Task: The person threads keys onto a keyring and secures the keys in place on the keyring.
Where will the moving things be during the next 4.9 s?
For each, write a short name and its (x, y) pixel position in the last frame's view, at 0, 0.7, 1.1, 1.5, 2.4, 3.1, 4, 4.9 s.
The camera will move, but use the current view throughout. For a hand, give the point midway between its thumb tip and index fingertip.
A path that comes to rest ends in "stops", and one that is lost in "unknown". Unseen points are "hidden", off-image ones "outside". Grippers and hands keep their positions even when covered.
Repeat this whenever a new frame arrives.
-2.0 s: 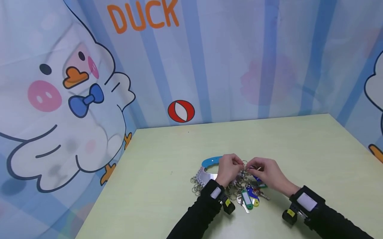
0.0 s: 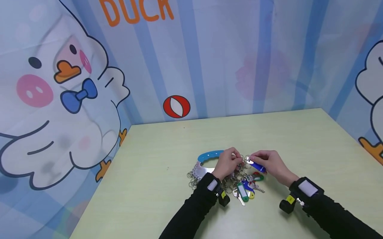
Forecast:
blue-handled metal keyring holder with tagged keys: (221, 174) (221, 174) (221, 174) (221, 174) (224, 173) (224, 165) (220, 144) (223, 140)
left hand: (237, 155) (237, 156) (237, 156) (236, 156) (208, 154) (215, 144) (215, 123) (217, 120)
right hand: (245, 154) (244, 153) (245, 154) (245, 157) (253, 164) (246, 161) (232, 159) (230, 156)

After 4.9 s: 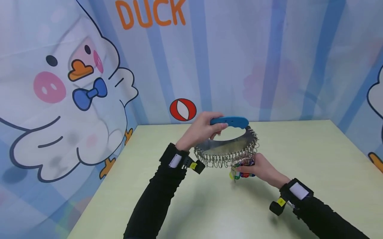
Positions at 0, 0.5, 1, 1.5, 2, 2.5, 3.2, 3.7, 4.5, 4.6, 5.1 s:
right hand: (234, 164) (237, 163) (240, 163) (239, 163) (243, 162) (243, 161) (237, 169) (239, 163) (240, 161) (240, 162) (232, 168)

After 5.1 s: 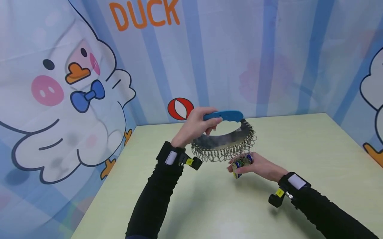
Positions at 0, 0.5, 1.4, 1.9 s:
blue-handled metal keyring holder with tagged keys: (225, 142) (221, 150) (217, 161) (217, 163)
left hand: (218, 121) (211, 128) (202, 141) (202, 146)
right hand: (229, 163) (231, 167) (234, 171) (237, 169)

